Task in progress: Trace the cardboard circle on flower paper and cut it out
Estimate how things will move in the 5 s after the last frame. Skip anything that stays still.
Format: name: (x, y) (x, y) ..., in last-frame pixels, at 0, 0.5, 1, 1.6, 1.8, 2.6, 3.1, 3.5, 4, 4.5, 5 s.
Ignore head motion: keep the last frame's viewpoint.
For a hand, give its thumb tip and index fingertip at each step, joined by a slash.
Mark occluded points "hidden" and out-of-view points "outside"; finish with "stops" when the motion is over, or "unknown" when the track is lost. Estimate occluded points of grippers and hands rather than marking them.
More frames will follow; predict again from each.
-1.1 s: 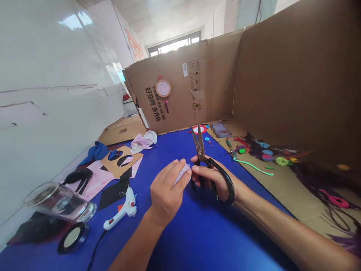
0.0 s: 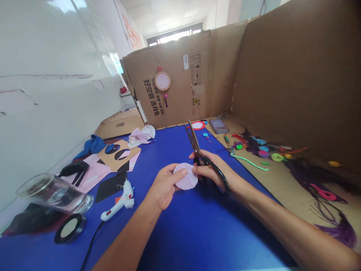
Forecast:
cardboard circle with pink flower paper: (186, 176) (184, 179) (165, 165) (163, 166) (163, 166) (162, 167) (162, 167) (161, 166) (161, 164) (171, 168) (182, 176)
black-handled scissors: (202, 160) (201, 160) (197, 167) (195, 175) (194, 174) (193, 174) (193, 174) (193, 174) (199, 169) (203, 167) (199, 165)
left hand: (191, 169)/(188, 168) (194, 171)/(191, 172) (170, 158)/(169, 158) (168, 158)/(167, 157) (168, 159)/(167, 158) (166, 160)/(165, 158) (166, 159)/(164, 157) (166, 159)/(165, 157) (165, 157)/(164, 156) (176, 161)/(175, 161) (191, 169)/(188, 170)
right hand: (192, 171)/(191, 160) (188, 170)/(190, 162) (184, 171)/(188, 175) (183, 182)/(188, 182) (181, 183)/(189, 184) (182, 180)/(188, 184) (181, 180)/(188, 183) (181, 181)/(190, 185) (186, 174)/(192, 175) (209, 172)/(204, 166) (189, 167)/(193, 173)

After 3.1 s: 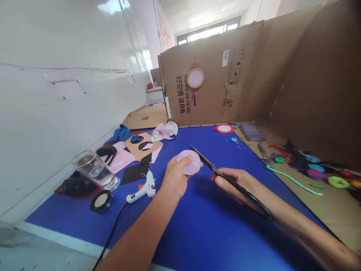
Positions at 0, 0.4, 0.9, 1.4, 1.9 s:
cardboard circle with pink flower paper: (188, 163) (189, 162) (188, 160) (197, 166) (209, 176)
black-handled scissors: (223, 177) (224, 177) (229, 173) (230, 173) (231, 169)
left hand: (195, 156)/(192, 154) (195, 156)/(192, 154) (193, 154)/(191, 152) (204, 160)/(201, 160) (222, 172)/(215, 171)
right hand: (211, 181)/(215, 186) (212, 181)/(218, 187) (214, 175)/(219, 178) (237, 179)/(231, 172) (219, 169)/(222, 176)

